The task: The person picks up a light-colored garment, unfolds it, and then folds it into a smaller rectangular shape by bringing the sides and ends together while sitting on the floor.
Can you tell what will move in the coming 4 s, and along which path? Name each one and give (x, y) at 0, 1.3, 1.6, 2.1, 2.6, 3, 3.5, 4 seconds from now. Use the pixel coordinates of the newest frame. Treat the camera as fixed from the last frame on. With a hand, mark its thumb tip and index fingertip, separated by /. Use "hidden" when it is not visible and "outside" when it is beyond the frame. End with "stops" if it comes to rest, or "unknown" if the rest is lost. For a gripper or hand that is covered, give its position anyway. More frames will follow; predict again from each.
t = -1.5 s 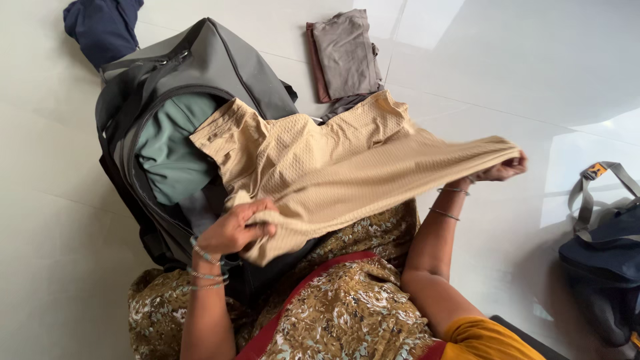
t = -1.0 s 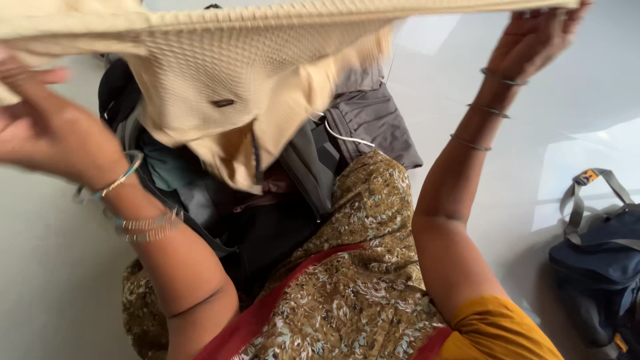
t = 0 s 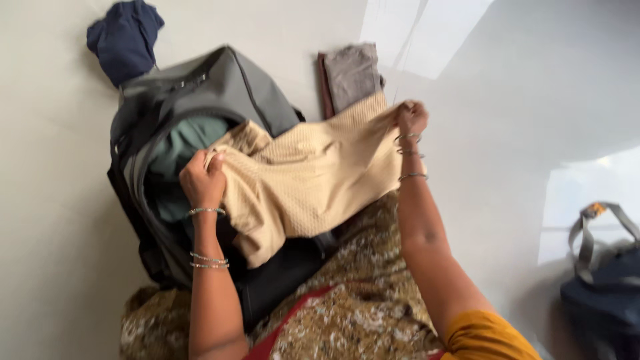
beige textured shirt: (310, 180) (308, 165) (313, 162) (314, 164) (308, 167) (307, 161) (323, 148) (350, 154)
left hand: (226, 155)/(217, 159) (269, 183)/(273, 177) (287, 191)/(293, 186) (300, 192)/(300, 188) (314, 197)/(306, 187) (311, 191)/(307, 180) (320, 209)/(310, 188) (277, 199)/(259, 184)
right hand: (406, 108)/(406, 104) (401, 129)/(402, 125) (385, 133)/(394, 127) (395, 128)/(405, 129) (379, 133)/(386, 129) (375, 152)/(385, 149) (434, 114)/(425, 109) (481, 128)/(474, 122)

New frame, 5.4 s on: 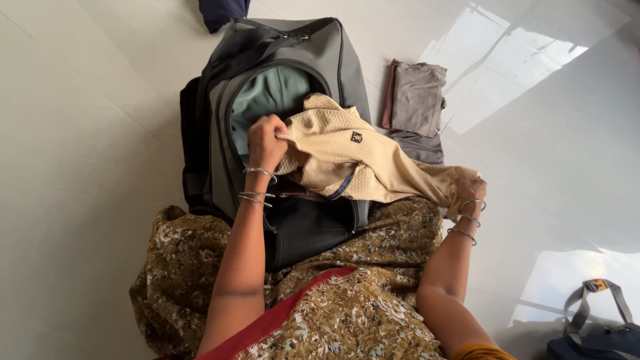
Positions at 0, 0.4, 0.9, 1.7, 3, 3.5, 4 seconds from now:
beige textured shirt: (370, 162) (366, 158) (365, 160) (361, 153) (366, 155) (367, 163) (355, 160)
left hand: (284, 134)/(285, 128) (287, 129)/(284, 127) (281, 124)/(275, 125) (265, 99)/(257, 86) (301, 154)/(293, 145) (263, 170)/(261, 166) (298, 162)/(303, 151)
right hand: (459, 171)/(461, 177) (438, 173)/(457, 176) (455, 165)/(457, 183) (451, 166)/(453, 167) (454, 166)/(456, 163) (476, 168)/(481, 164) (414, 165)/(419, 167)

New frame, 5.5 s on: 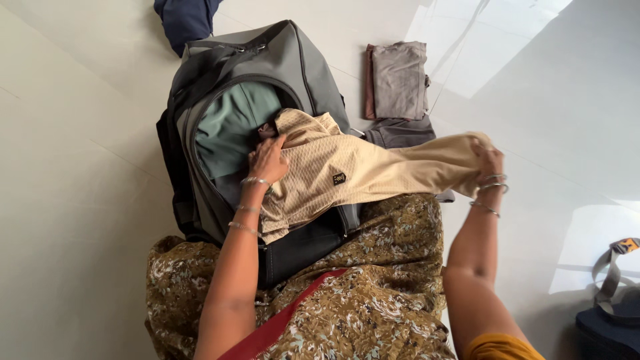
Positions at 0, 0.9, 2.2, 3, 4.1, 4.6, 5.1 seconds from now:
beige textured shirt: (360, 170) (357, 172) (361, 170) (360, 164) (352, 175) (372, 170) (346, 165)
left hand: (283, 153)/(289, 142) (279, 178)/(279, 172) (322, 201)/(333, 182) (324, 210)/(329, 203) (320, 207)/(310, 213) (307, 194)/(297, 201) (269, 175)/(259, 166)
right hand: (485, 139)/(481, 142) (384, 136)/(381, 134) (395, 136)/(395, 129) (389, 93)/(396, 91) (316, 100)/(318, 94) (309, 133)/(310, 118) (327, 74)/(336, 58)

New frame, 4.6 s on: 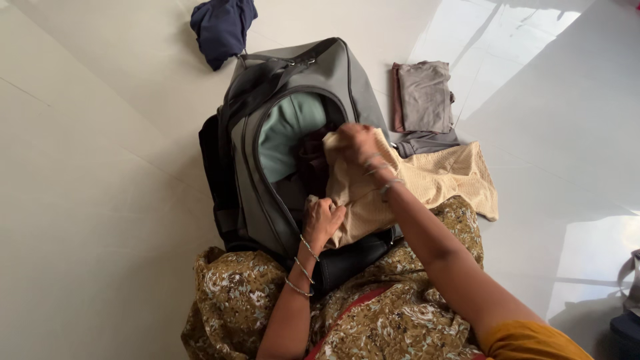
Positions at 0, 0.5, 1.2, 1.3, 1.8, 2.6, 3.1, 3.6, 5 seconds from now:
beige textured shirt: (405, 182) (382, 177) (401, 180) (402, 180) (399, 180) (402, 179) (378, 184) (379, 183) (344, 164)
left hand: (342, 206)/(330, 212) (307, 186)/(297, 177) (324, 165)/(316, 146) (326, 165)/(314, 157) (316, 162)/(313, 166) (326, 171)/(315, 171) (331, 169)/(322, 170) (326, 165)/(320, 171) (281, 95)/(278, 94)
right hand: (340, 146)/(342, 131) (362, 90)/(373, 75) (344, 178)/(339, 171) (344, 182)/(337, 175) (344, 179)/(338, 174) (370, 147)/(378, 134) (374, 155)/(380, 162) (376, 154)/(385, 165) (424, 174)/(426, 150)

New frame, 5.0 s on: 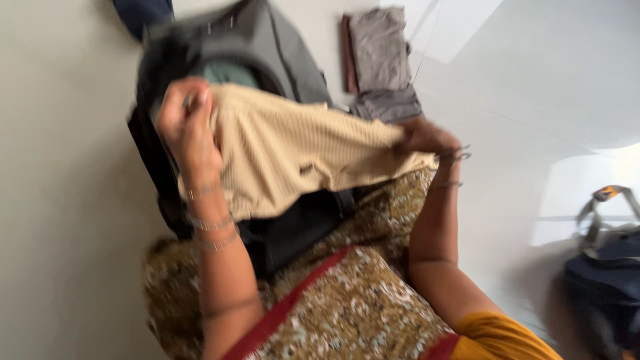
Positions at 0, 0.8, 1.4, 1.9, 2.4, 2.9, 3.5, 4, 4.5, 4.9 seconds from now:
beige textured shirt: (295, 150) (346, 159) (343, 156) (346, 158) (344, 162) (355, 153) (353, 146) (348, 150) (365, 144) (355, 144)
left hand: (204, 87)/(198, 87) (295, 211)/(300, 210) (368, 348)/(389, 339) unknown
right hand: (388, 147)/(388, 120) (422, 188)/(415, 173) (421, 182)/(412, 166) (441, 171)/(440, 164) (432, 155)/(432, 155) (459, 142)/(463, 138) (448, 150)/(452, 150) (356, 123)/(355, 119) (319, 160)/(319, 146) (334, 152)/(330, 137)

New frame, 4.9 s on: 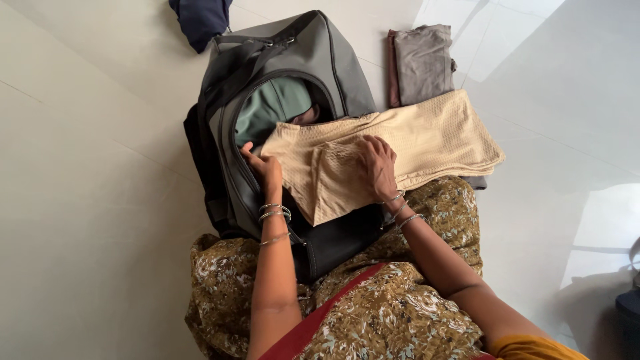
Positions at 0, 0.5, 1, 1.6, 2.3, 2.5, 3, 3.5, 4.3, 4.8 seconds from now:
beige textured shirt: (385, 150) (389, 152) (393, 150) (390, 148) (393, 147) (391, 147) (395, 145) (401, 149) (430, 137) (438, 131)
left hand: (265, 158)/(254, 144) (336, 177)/(327, 166) (328, 177)/(321, 178) (333, 175)/(329, 159) (344, 213)/(326, 158) (320, 172)/(296, 159) (318, 175)/(290, 159) (305, 179)/(287, 159) (310, 165)/(303, 145) (304, 167)/(307, 149)
right hand: (363, 156)/(360, 141) (406, 155)/(405, 141) (401, 160)/(405, 149) (393, 161)/(396, 152) (383, 152)/(402, 138) (367, 159)/(375, 137) (344, 181)/(345, 146) (339, 191)/(339, 150) (409, 127)/(399, 125) (412, 134)/(401, 140)

